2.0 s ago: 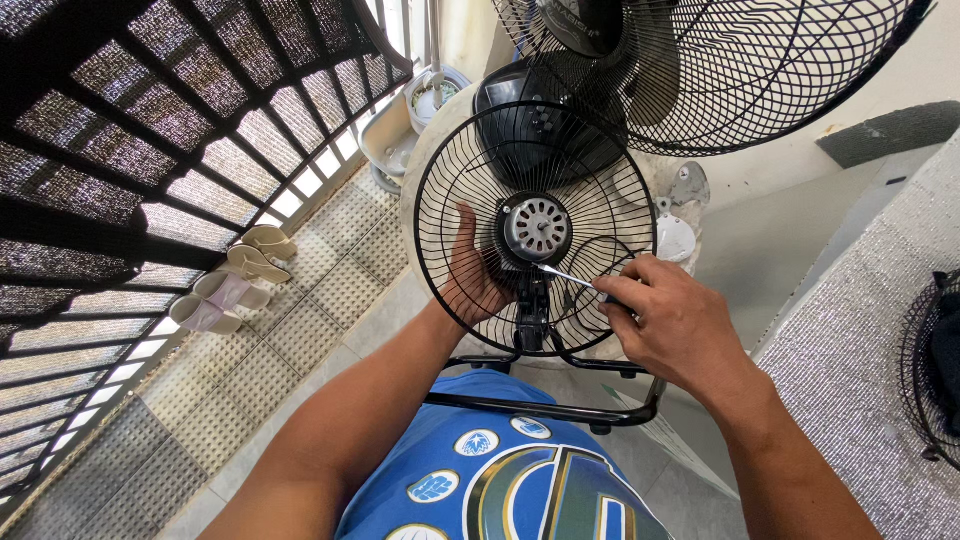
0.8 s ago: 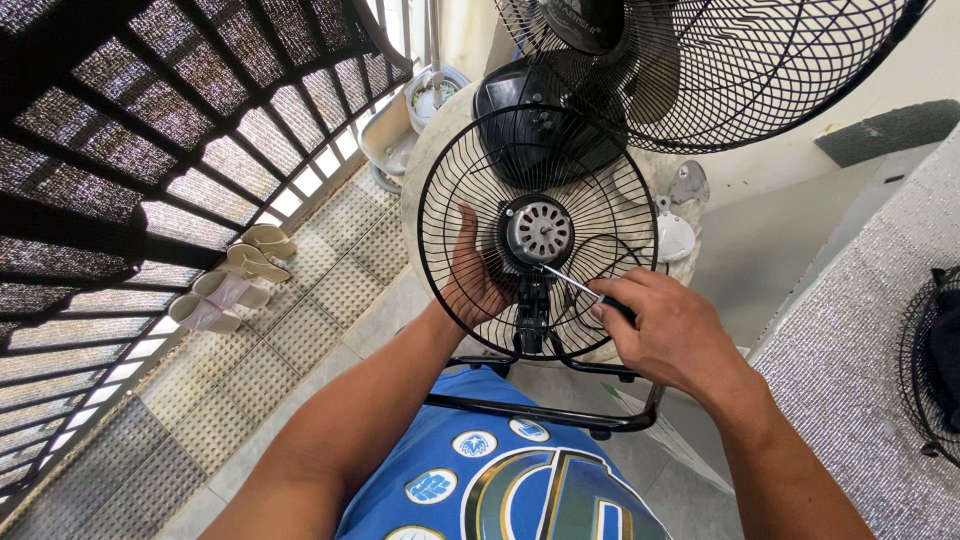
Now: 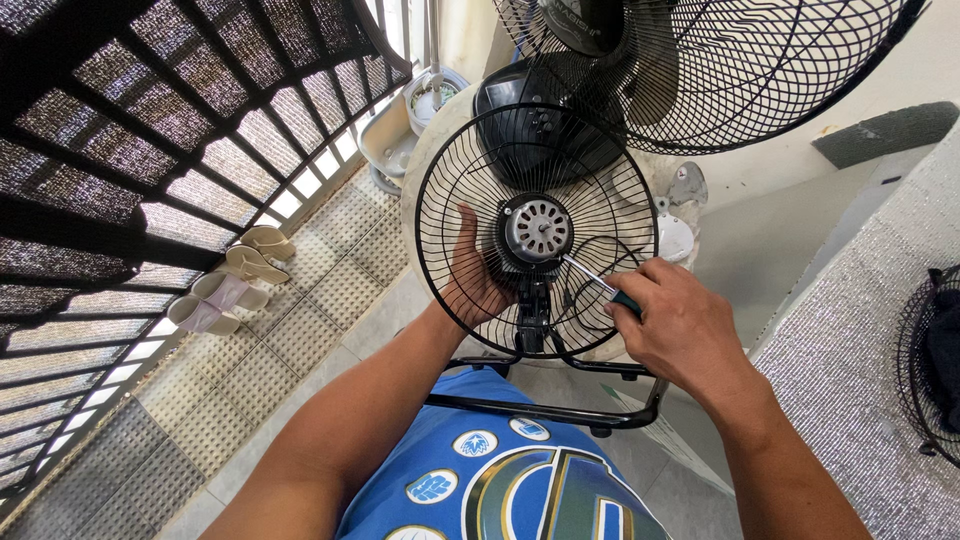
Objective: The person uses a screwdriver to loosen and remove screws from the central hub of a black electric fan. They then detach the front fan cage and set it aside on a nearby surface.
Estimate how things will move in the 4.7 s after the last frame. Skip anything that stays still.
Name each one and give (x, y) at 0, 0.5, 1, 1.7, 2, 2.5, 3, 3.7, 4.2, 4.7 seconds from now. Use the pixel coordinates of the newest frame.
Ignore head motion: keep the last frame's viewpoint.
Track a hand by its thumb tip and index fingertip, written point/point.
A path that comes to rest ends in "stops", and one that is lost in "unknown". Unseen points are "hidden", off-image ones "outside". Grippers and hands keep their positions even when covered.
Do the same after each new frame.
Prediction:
green-handled screwdriver: (610, 291) (608, 278) (610, 256) (585, 240) (582, 256) (545, 281) (540, 285) (532, 290) (536, 292) (536, 298)
right hand: (611, 311)/(615, 289) (601, 299)/(609, 267) (610, 267)/(595, 231) (569, 241)/(579, 242) (568, 274)/(579, 275) (554, 284)/(558, 278) (549, 286)/(556, 285) (542, 296)/(534, 275) (543, 289)/(546, 277) (551, 294)/(548, 275)

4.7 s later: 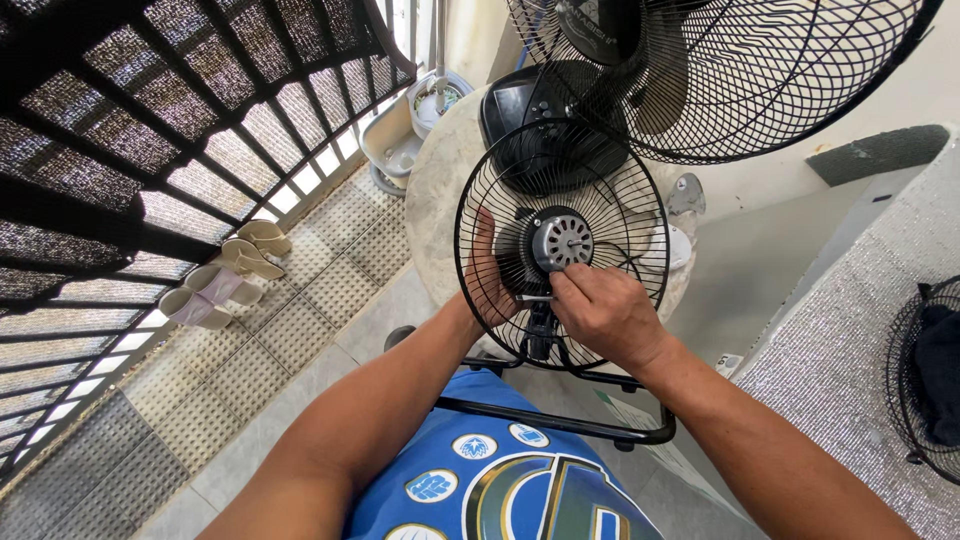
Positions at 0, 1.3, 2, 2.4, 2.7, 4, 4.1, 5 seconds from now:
green-handled screwdriver: (545, 299) (555, 299) (553, 305) (555, 303) (556, 309) (565, 295) (565, 294) (553, 287)
left hand: (476, 206)/(554, 226) (484, 207)/(557, 230) (486, 202)/(562, 222) (483, 204)/(555, 227) (485, 202)/(557, 225) (487, 205)/(562, 225) (489, 202)/(565, 226) (496, 204)/(571, 225)
right hand: (559, 295)/(557, 276) (562, 295)/(569, 282) (563, 301)/(567, 287) (566, 297)/(569, 286) (566, 303)/(568, 288) (578, 293)/(566, 278) (570, 296)/(565, 278) (580, 289)/(561, 270)

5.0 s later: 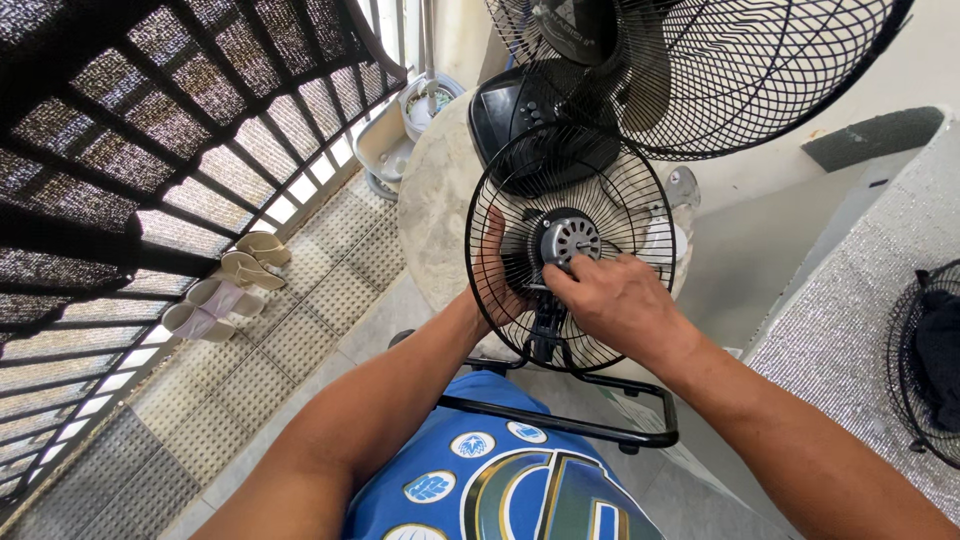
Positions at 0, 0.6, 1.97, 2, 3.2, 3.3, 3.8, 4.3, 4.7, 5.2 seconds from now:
green-handled screwdriver: (545, 287) (551, 296) (595, 283) (595, 283) (555, 296) (555, 296) (574, 299) (583, 298) stops
right hand: (572, 288)/(551, 269) (570, 295)/(562, 283) (572, 284)/(581, 286) (572, 284)/(582, 286) (561, 293)/(573, 297) stops

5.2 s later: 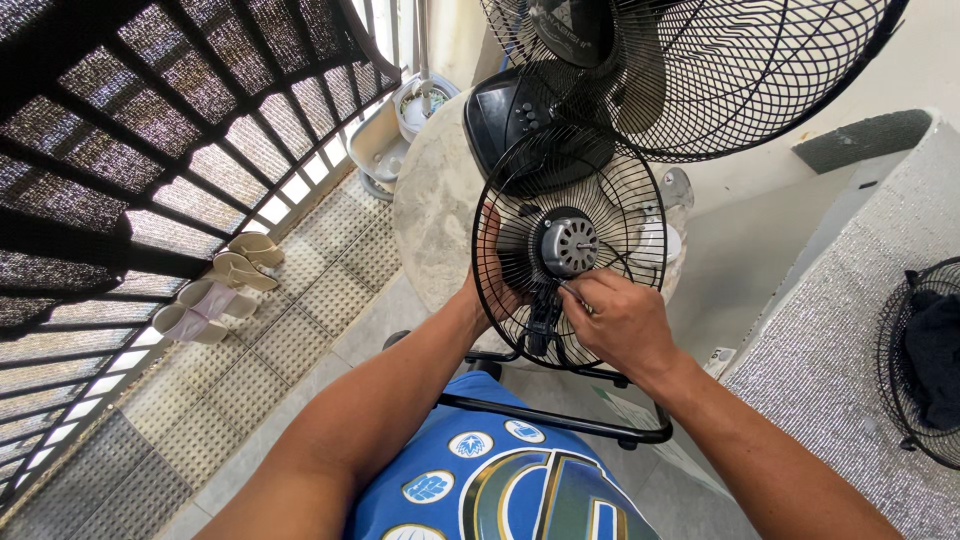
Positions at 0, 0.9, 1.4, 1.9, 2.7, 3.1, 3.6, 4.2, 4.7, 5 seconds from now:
small black fan with wire cage and tubular stand: (569, 253) (565, 253) (554, 247) stops
green-handled screwdriver: (581, 299) (594, 292) (612, 297) (618, 301) (649, 305) (650, 301) (643, 296) (633, 295) stops
right hand: (563, 293)/(572, 293) (575, 289)/(578, 280) (610, 314)/(589, 275) (615, 304)/(612, 296) (661, 320)/(652, 298) (661, 309)/(660, 298) (657, 312)/(651, 284) (646, 315)/(639, 291) stops

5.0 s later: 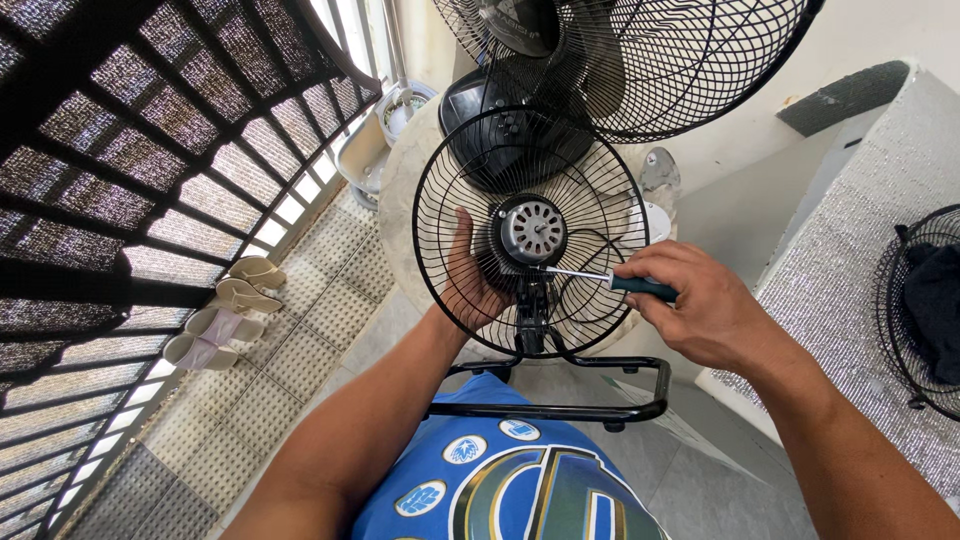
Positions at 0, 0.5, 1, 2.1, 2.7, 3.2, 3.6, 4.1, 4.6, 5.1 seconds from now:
green-handled screwdriver: (614, 280) (610, 280) (610, 278) (613, 275) (611, 275) (610, 277) (606, 277) (603, 282) (601, 290) (597, 292)
right hand: (631, 299)/(621, 276) (631, 300)/(619, 274) (632, 298)/(620, 274) (636, 298)/(622, 277) (635, 296)/(622, 274) (635, 296)/(621, 274) (627, 298)/(615, 276) (617, 306)/(612, 283) (612, 315)/(609, 288) (609, 317)/(608, 290)

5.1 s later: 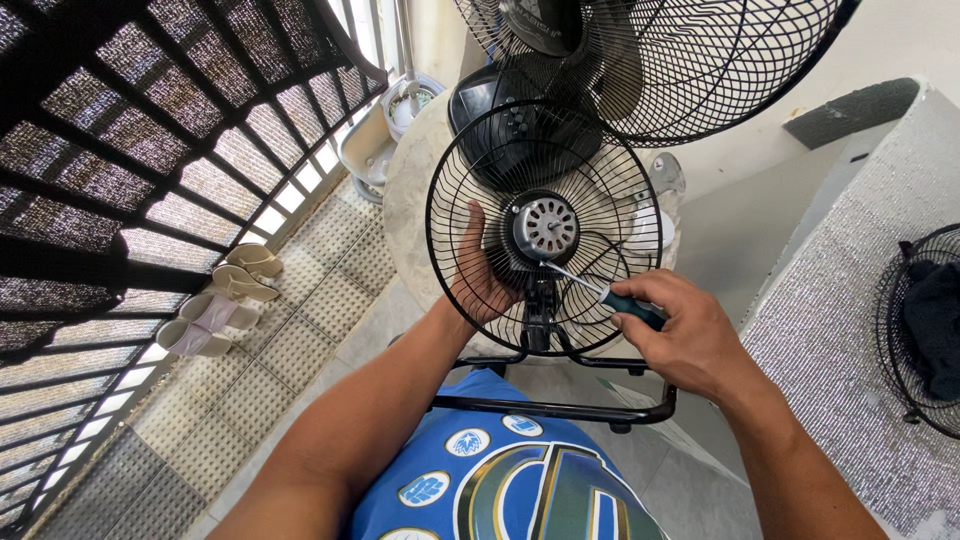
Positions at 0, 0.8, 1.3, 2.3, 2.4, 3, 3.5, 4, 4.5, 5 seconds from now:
small black fan with wire cage and tubular stand: (545, 237) (542, 238) (542, 239) (544, 240) (543, 238) (544, 239) (541, 238) (538, 237) (536, 235) (561, 249)
green-handled screwdriver: (605, 295) (610, 301) (614, 302) (606, 300) (606, 298) (602, 287) (613, 280) (681, 287) (671, 271) (702, 314)
left hand: (464, 199)/(544, 213) (464, 199)/(544, 213) (463, 201)/(543, 214) (465, 202)/(541, 215) (463, 201)/(541, 214) (464, 201)/(543, 216) (462, 203)/(540, 215) (462, 204)/(540, 215) (458, 210)/(540, 220) (490, 205)/(569, 226)
right hand: (616, 321)/(615, 294) (620, 330)/(620, 298) (623, 329)/(624, 305) (627, 314)/(618, 292) (626, 312)/(617, 289) (622, 301)/(612, 278) (631, 296)/(620, 267) (561, 276)/(545, 262) (555, 275)/(541, 268) (568, 286)/(580, 285)

